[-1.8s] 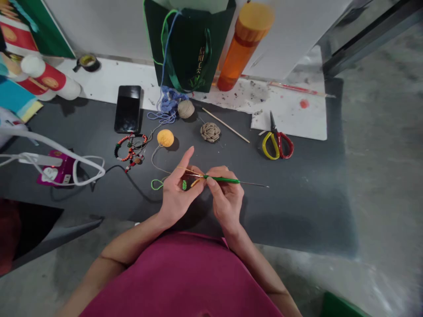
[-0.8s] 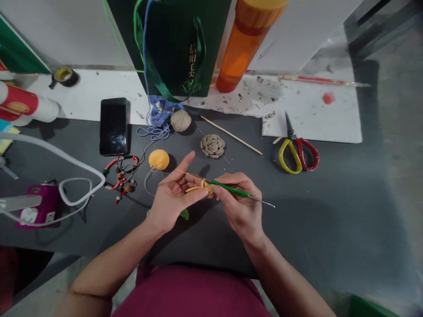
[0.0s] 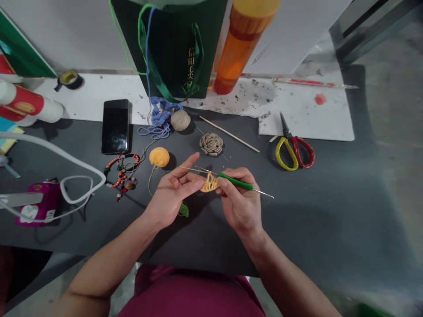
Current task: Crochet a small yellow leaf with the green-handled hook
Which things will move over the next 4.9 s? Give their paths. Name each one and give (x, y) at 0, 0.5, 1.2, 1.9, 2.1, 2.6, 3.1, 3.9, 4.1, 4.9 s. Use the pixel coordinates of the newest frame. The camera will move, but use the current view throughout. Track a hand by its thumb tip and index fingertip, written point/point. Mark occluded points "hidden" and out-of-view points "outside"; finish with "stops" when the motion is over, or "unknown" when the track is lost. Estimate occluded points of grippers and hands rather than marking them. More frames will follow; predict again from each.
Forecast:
green-handled crochet hook: (235, 182) (233, 183) (232, 185) (233, 187) (234, 186) (234, 187) (259, 182) (255, 182) (251, 180) (228, 188)
yellow crocheted leaf piece: (210, 184) (208, 185) (208, 188) (209, 189) (209, 189) (205, 191) (203, 189) (205, 193) stops
left hand: (206, 180)/(200, 155) (206, 183)/(199, 154) (207, 189)/(203, 154) (208, 189)/(203, 156) (208, 190)/(205, 156) (203, 182)/(196, 151) (203, 181)/(196, 151) (207, 183)/(199, 153) (207, 184)/(201, 155) (207, 188)/(167, 141)
right hand: (216, 178)/(223, 179) (214, 180)/(222, 180) (213, 182)/(221, 182) (213, 183)/(221, 182) (214, 183)/(223, 183) (213, 186)/(220, 185) (243, 176)/(238, 179) (236, 178)/(233, 181) (234, 177)/(233, 181) (208, 190)/(212, 188)

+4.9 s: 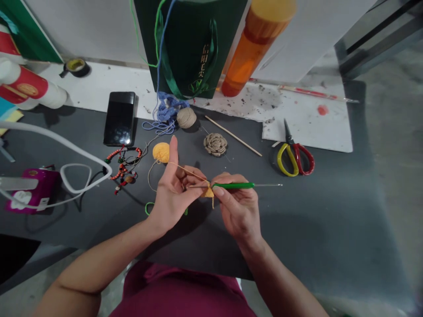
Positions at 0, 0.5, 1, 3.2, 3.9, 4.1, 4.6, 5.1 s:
green-handled crochet hook: (233, 186) (229, 190) (243, 189) (254, 198) (244, 203) (244, 200) (243, 209) (248, 203)
yellow crocheted leaf piece: (208, 191) (205, 191) (214, 188) (222, 205) (213, 199) (212, 199) (213, 198) (215, 194)
left hand: (211, 185)/(172, 135) (208, 184)/(170, 133) (194, 165)/(165, 126) (168, 187)/(193, 184) (221, 199)/(205, 144) (217, 199)/(197, 141) (218, 198)/(199, 145) (219, 203)/(200, 146)
right hand: (213, 187)/(216, 186) (207, 189)/(212, 185) (223, 186)/(231, 184) (235, 199)/(237, 191) (219, 197)/(226, 197) (221, 196)/(225, 194) (220, 196)/(224, 198) (225, 194)/(234, 195)

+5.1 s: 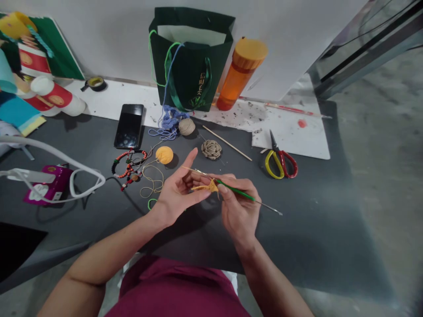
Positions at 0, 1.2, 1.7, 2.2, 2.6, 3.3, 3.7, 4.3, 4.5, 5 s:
green-handled crochet hook: (235, 191) (240, 184) (237, 187) (228, 203) (236, 185) (240, 185) (249, 176) (253, 175) (253, 175) (247, 198)
left hand: (213, 193)/(198, 149) (212, 192)/(200, 151) (211, 191)/(201, 152) (214, 192)/(195, 148) (216, 198)/(208, 157) (215, 194)/(208, 158) (213, 193)/(208, 157) (212, 191)/(205, 154) (213, 194)/(206, 155) (210, 191)/(203, 153)
right hand: (218, 185)/(224, 186) (223, 184)/(221, 183) (223, 184)/(227, 185) (212, 190)/(212, 190) (222, 184)/(223, 185) (227, 183)/(227, 185) (237, 178)/(234, 178) (239, 178)/(236, 178) (237, 178)/(235, 179) (226, 192)/(231, 191)

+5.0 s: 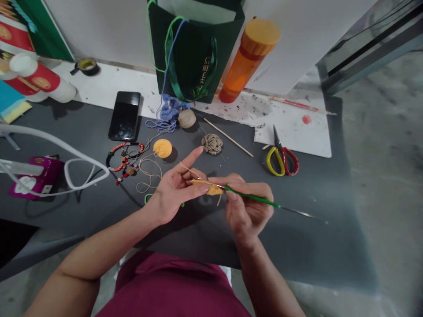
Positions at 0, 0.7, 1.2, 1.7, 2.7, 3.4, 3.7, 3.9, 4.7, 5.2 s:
green-handled crochet hook: (251, 197) (229, 204) (233, 202) (233, 202) (240, 186) (236, 181) (237, 202) (235, 199) (235, 183) (226, 210)
yellow crocheted leaf piece: (212, 188) (208, 186) (203, 184) (203, 183) (211, 186) (211, 195) (206, 186) (208, 184) (211, 192) (200, 188)
left hand: (211, 188)/(204, 147) (210, 186)/(194, 137) (210, 185)/(203, 139) (212, 185)/(212, 153) (212, 191)/(189, 137) (213, 201)/(195, 149) (212, 192)/(177, 135) (209, 187)/(181, 131) (215, 200)/(189, 143) (215, 190)/(170, 137)
right hand: (228, 190)/(234, 189) (210, 191)/(211, 185) (210, 187)/(211, 187) (212, 187)/(211, 187) (221, 181)/(230, 180) (225, 184)/(225, 183) (214, 188)/(213, 188) (213, 187)/(217, 188) (222, 186)/(222, 185) (210, 193)/(206, 195)

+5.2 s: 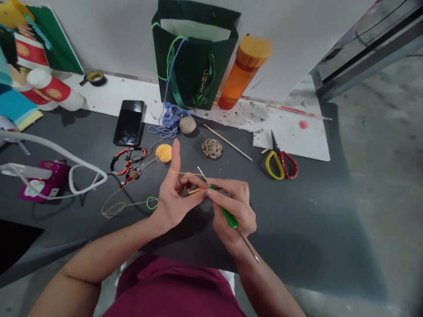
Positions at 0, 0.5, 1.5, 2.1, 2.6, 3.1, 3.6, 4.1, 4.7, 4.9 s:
green-handled crochet hook: (225, 211) (233, 186) (247, 175) (249, 174) (254, 177) (246, 197) (255, 192) (256, 189) (254, 187) (253, 194)
yellow crocheted leaf piece: (200, 190) (212, 193) (215, 193) (213, 195) (213, 194) (201, 187) (209, 184) stops
left hand: (215, 192)/(172, 142) (216, 197)/(188, 147) (213, 194)/(203, 150) (212, 195)/(206, 151) (212, 195)/(206, 151) (207, 188)/(200, 147) (210, 185)/(202, 153) (210, 184)/(203, 153) (210, 184)/(204, 158) (211, 185)/(205, 159)
right hand: (210, 195)/(206, 196) (219, 185)/(222, 185) (237, 178)/(233, 177) (238, 177)/(234, 176) (238, 180)/(236, 180) (220, 189)/(217, 187) (230, 187)/(229, 185) (233, 185)/(231, 185) (234, 183)/(232, 183) (229, 188)/(227, 186)

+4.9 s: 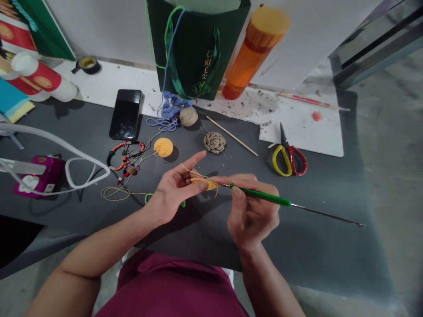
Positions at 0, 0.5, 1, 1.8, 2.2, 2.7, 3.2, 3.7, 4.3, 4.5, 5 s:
green-handled crochet hook: (260, 195) (264, 188) (255, 183) (245, 184) (256, 179) (262, 178) (260, 179) (262, 178) (261, 177) (261, 177) (251, 176)
yellow crocheted leaf piece: (210, 185) (212, 186) (207, 184) (214, 193) (214, 190) (212, 189) (209, 187) (212, 189) (211, 190) (211, 190) (210, 193)
left hand: (212, 183)/(207, 154) (212, 184)/(210, 157) (208, 181)/(208, 153) (212, 193)/(213, 157) (211, 192)/(212, 153) (212, 191)/(211, 153) (211, 186)/(211, 153) (211, 188)/(211, 154) (211, 188)/(212, 155) (211, 188)/(213, 155) (212, 188)/(215, 159)
right hand: (233, 187)/(230, 185) (241, 184)/(241, 183) (230, 184)/(234, 178) (233, 186)/(233, 186) (245, 180)/(241, 182) (247, 178)/(243, 180) (242, 180)/(240, 181) (246, 178)/(242, 180) (245, 177)/(241, 181) (245, 178)/(241, 181) (240, 178)/(235, 180)

